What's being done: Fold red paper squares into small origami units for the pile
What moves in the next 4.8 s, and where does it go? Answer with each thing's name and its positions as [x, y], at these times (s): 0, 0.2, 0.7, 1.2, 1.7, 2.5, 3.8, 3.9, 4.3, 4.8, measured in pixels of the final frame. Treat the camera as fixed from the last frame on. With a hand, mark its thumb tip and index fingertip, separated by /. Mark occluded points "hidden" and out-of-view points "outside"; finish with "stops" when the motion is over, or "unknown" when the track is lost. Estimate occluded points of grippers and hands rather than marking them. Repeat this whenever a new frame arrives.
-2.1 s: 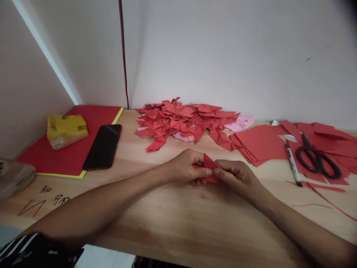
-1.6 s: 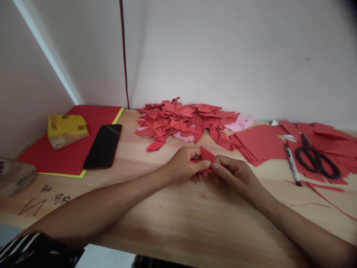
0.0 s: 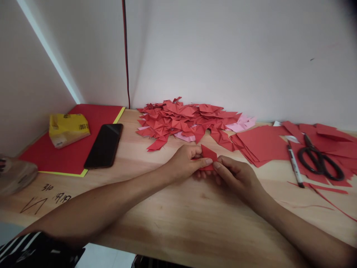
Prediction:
red folded origami paper: [209, 157] [208, 156] [209, 154] [211, 152] [221, 145] [210, 160] [204, 161] stops
left hand: [218, 161]/[212, 165] [218, 159]/[212, 165] [216, 165]/[211, 166] [211, 158]/[215, 162] [193, 144]/[202, 140] [202, 172]/[200, 175] [204, 188]/[207, 174] [204, 189]/[207, 173] [208, 201]/[211, 182] [207, 197]/[214, 178]
right hand: [213, 163]/[218, 178] [214, 162]/[218, 178] [214, 162]/[218, 176] [221, 157]/[222, 158] [232, 153]/[232, 155] [212, 170]/[213, 172] [215, 165]/[211, 165] [214, 169]/[207, 166] [219, 173]/[204, 166] [216, 174]/[202, 165]

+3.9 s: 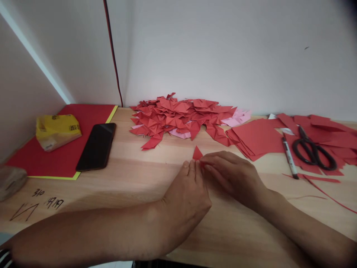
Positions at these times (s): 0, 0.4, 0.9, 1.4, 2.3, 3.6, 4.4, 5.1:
red folded origami paper: [198, 155] [201, 157] [200, 155] [198, 158] [198, 154] [201, 151] [209, 150] [207, 152]
left hand: [200, 186]/[203, 169] [204, 197]/[207, 178] [203, 194]/[210, 174] [203, 191]/[210, 176] [205, 190]/[210, 175] [199, 165]/[204, 170] [205, 152]/[201, 155] [208, 156]/[201, 163]
right hand: [209, 166]/[202, 163] [214, 170]/[199, 163] [211, 170]/[198, 162] [209, 164]/[196, 152] [205, 170]/[194, 160] [210, 163]/[211, 164] [211, 160]/[213, 155] [215, 160]/[211, 161]

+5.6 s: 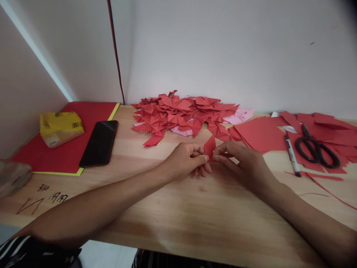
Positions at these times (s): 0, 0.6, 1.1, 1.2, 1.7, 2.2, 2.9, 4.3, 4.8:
left hand: [210, 158]/[205, 163] [213, 164]/[207, 164] [211, 161]/[208, 164] [210, 158]/[208, 162] [208, 156]/[207, 160] [211, 159]/[209, 164] [212, 159]/[208, 161] [212, 164]/[210, 171] [214, 161]/[213, 166]
right hand: [216, 155]/[218, 159] [216, 157]/[218, 162] [213, 156]/[218, 160] [214, 155]/[218, 156] [212, 153]/[215, 158] [213, 156]/[216, 159] [215, 155]/[216, 156] [213, 157]/[217, 156] [210, 159]/[212, 167]

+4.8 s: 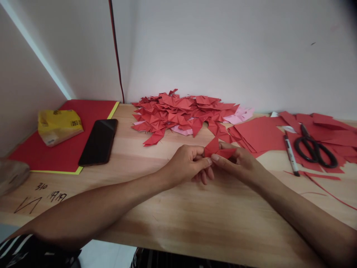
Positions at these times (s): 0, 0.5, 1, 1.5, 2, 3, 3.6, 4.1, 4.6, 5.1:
left hand: [215, 160]/[213, 165] [214, 161]/[211, 168] [212, 156]/[210, 163] [214, 159]/[211, 167] [213, 157]/[208, 166] [210, 154]/[211, 153] [212, 156]/[210, 157] [211, 153]/[204, 153] [207, 154]/[201, 154] [212, 152]/[204, 149]
right hand: [211, 158]/[213, 166] [212, 154]/[215, 164] [211, 154]/[211, 155] [211, 153]/[214, 163] [211, 154]/[211, 156] [213, 151]/[216, 159] [211, 159]/[215, 162] [211, 153]/[216, 161] [208, 157]/[210, 165] [212, 152]/[214, 160]

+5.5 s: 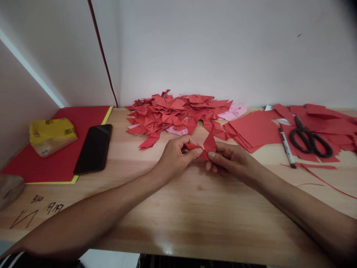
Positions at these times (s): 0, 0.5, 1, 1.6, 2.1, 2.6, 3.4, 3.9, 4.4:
left hand: [204, 150]/[196, 154] [203, 150]/[195, 155] [210, 153]/[199, 152] [212, 157]/[197, 165] [209, 154]/[198, 167] [208, 153]/[198, 165] [207, 150]/[195, 164] [208, 151]/[198, 164] [206, 147]/[199, 159]
right hand: [205, 154]/[206, 161] [202, 159]/[203, 164] [204, 159]/[204, 164] [202, 167]/[200, 167] [202, 164]/[204, 171] [203, 162]/[209, 175] [206, 162]/[216, 174] [203, 160]/[210, 172] [205, 158]/[208, 171]

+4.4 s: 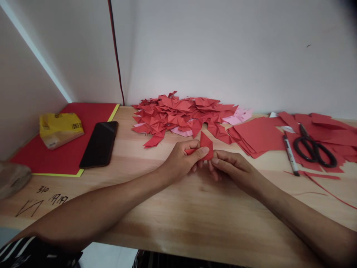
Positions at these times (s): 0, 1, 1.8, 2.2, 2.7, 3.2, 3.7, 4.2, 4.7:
red folded origami paper: [206, 147] [207, 147] [210, 150] [209, 150] [210, 149] [211, 148] [209, 150] [206, 153] [206, 157]
left hand: [211, 148]/[204, 160] [213, 150]/[201, 162] [213, 155]/[199, 165] [213, 152]/[207, 167] [217, 157]/[207, 168] [211, 156]/[205, 166] [212, 157]/[208, 163] [215, 161]/[205, 170] [215, 160]/[204, 173]
right hand: [210, 159]/[212, 173] [212, 162]/[217, 177] [209, 161]/[214, 175] [209, 162]/[213, 176] [209, 162]/[212, 175] [210, 158]/[214, 171] [207, 164]/[213, 177] [207, 167]/[211, 181] [209, 170]/[217, 182]

